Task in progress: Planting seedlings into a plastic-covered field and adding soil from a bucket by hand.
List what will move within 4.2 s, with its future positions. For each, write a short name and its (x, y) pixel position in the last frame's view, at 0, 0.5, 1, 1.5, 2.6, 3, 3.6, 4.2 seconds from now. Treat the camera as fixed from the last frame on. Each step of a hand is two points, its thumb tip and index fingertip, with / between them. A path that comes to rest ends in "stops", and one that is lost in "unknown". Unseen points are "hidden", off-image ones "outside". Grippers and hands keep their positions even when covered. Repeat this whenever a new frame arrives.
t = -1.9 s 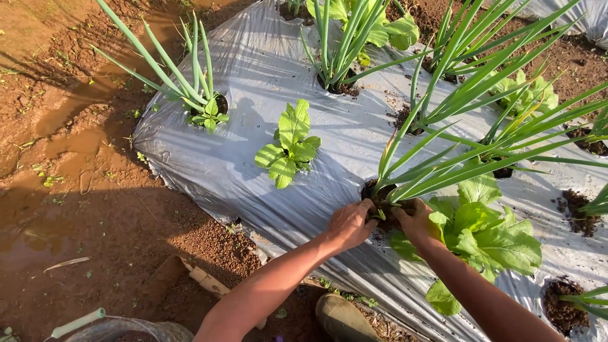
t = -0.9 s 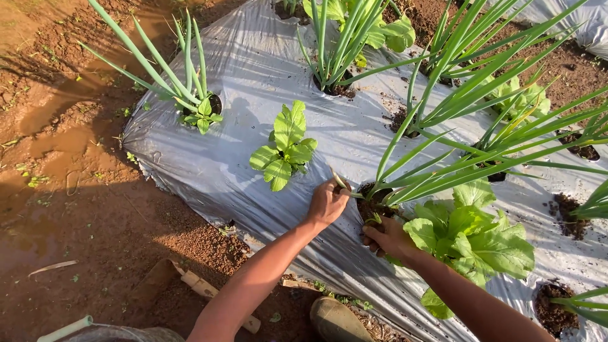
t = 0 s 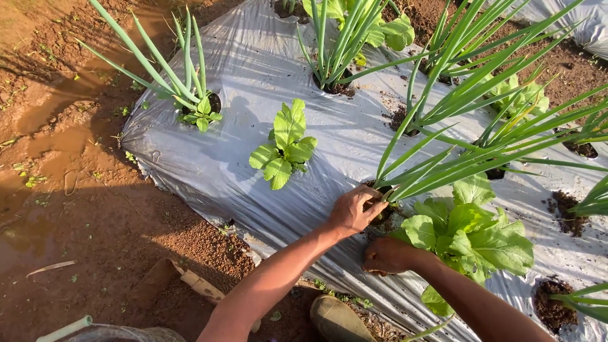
small hand hoe with wooden handle: (191, 278) (191, 278) (191, 278) (191, 278) (191, 278) (191, 278) (191, 272) (163, 243)
thin dry strip of onion leaf: (385, 197) (346, 195) (357, 256) hidden hidden hidden hidden hidden
left hand: (382, 204)/(378, 199) (348, 213)/(342, 214) (354, 263)/(351, 256) (349, 237)/(351, 225) (330, 263)/(334, 243) (268, 305)/(264, 287) (223, 327)/(216, 316) (230, 308)/(234, 296)
right hand: (361, 268)/(370, 271) (361, 235)/(361, 245) (349, 233)/(353, 250) (369, 218)/(374, 229) (342, 299)/(343, 289) (271, 286)/(266, 274) (205, 299)/(217, 285) (169, 260)/(183, 261)

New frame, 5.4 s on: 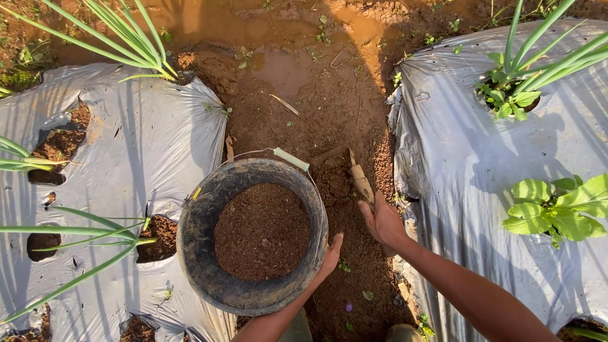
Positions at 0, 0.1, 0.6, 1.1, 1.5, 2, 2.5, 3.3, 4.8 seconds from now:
small hand hoe with wooden handle: (359, 177) (362, 160) (353, 195) (373, 161) (380, 158) stops
left hand: (327, 232)/(336, 226) (340, 231)/(335, 226) (337, 223)/(337, 216) (337, 223)/(326, 213) (334, 220)/(321, 205) (331, 218)/(316, 202) (354, 225)/(338, 201) outside/(562, 332) outside
right hand: (361, 202)/(367, 209) (358, 184)/(364, 192) (359, 225)/(367, 227) (366, 185)/(376, 186) (324, 197)/(332, 170) (313, 192)/(318, 183) (334, 176)/(341, 179) (539, 315)/(538, 305) outside

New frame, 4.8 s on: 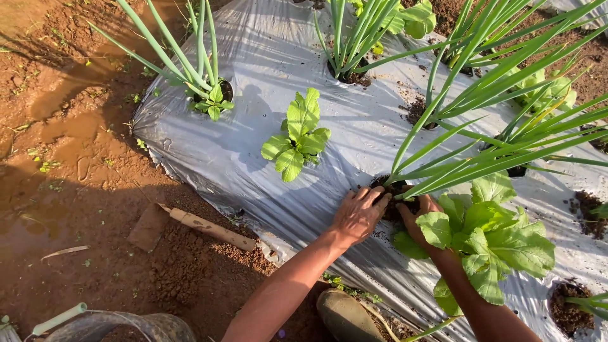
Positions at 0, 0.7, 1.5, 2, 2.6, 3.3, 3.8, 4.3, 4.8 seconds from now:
left hand: (379, 210)/(387, 200) (369, 228)/(374, 213) (248, 274)/(244, 272) outside outside outside (248, 257)/(250, 253) (305, 178)/(311, 165) (286, 173)/(293, 153)
right hand: (402, 203)/(408, 187) (399, 201)/(406, 201) (240, 258)/(235, 255) outside outside outside (248, 227)/(266, 237) (320, 151)/(328, 161) (306, 138)/(308, 137)

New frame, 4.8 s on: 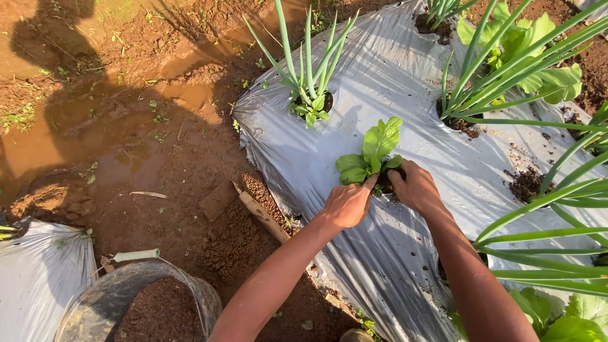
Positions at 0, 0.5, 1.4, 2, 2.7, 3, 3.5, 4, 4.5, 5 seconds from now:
small hand hoe with wooden handle: (249, 201) (249, 201) (249, 201) (249, 201) (249, 201) (249, 201) (249, 201) (249, 201) (242, 203) (217, 217)
small green leafy weed: hidden hidden (379, 191) (382, 191) (401, 190) (351, 315) stops
left hand: (358, 199)/(372, 182) (365, 201)/(372, 181) (356, 206)/(371, 187) (354, 219)/(365, 198) (353, 224)/(366, 198) (353, 224)/(367, 199) (350, 233)/(366, 212) (289, 274)/(286, 254) (249, 311)/(233, 305) (250, 306)/(256, 304)
right hand: (391, 172)/(392, 170) (384, 162)/(383, 160) (385, 200)/(386, 186) (381, 195)/(386, 195) (390, 206)/(390, 207) (395, 198)/(404, 189) (393, 186)/(395, 185) (291, 238)/(293, 232) (245, 235)/(257, 233) (227, 249)/(234, 244)

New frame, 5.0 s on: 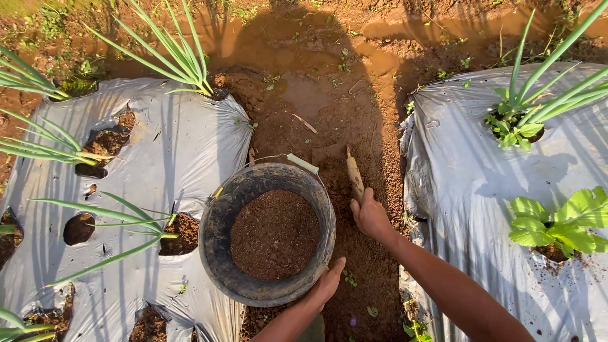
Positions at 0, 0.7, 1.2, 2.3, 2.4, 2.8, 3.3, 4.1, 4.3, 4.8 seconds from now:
small hand hoe with wooden handle: (353, 171) (360, 159) (361, 191) (377, 178) stops
left hand: (343, 258)/(338, 260) (343, 257)/(343, 255) (344, 256)/(344, 254) (338, 266)/(344, 266) (339, 267)/(344, 266) (340, 267)/(344, 266) (368, 280)/(361, 251) (503, 291)/(506, 281) (537, 275)/(541, 254) (523, 265)/(534, 246)
right hand: (353, 201)/(359, 201) (357, 191)/(364, 195) (367, 231)/(373, 228) (335, 215)/(329, 195) (331, 213)/(329, 199) (348, 213)/(336, 208) (345, 210)/(353, 203) (545, 256)/(545, 260) (578, 249)/(589, 245) (589, 249)/(600, 241)

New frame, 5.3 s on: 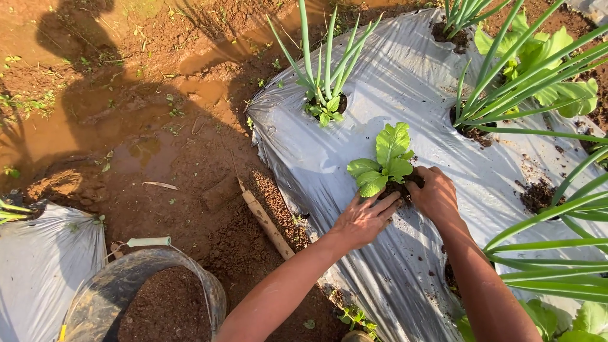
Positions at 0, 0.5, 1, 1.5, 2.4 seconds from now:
left hand: (386, 222)/(396, 206) (367, 209)/(366, 193) (363, 208)/(364, 198) (371, 199)/(372, 193) (323, 257)/(318, 257)
right hand: (412, 183)/(411, 176) (410, 167)/(403, 160) (412, 184)/(400, 166) (400, 195)/(405, 185) (355, 218)/(356, 210)

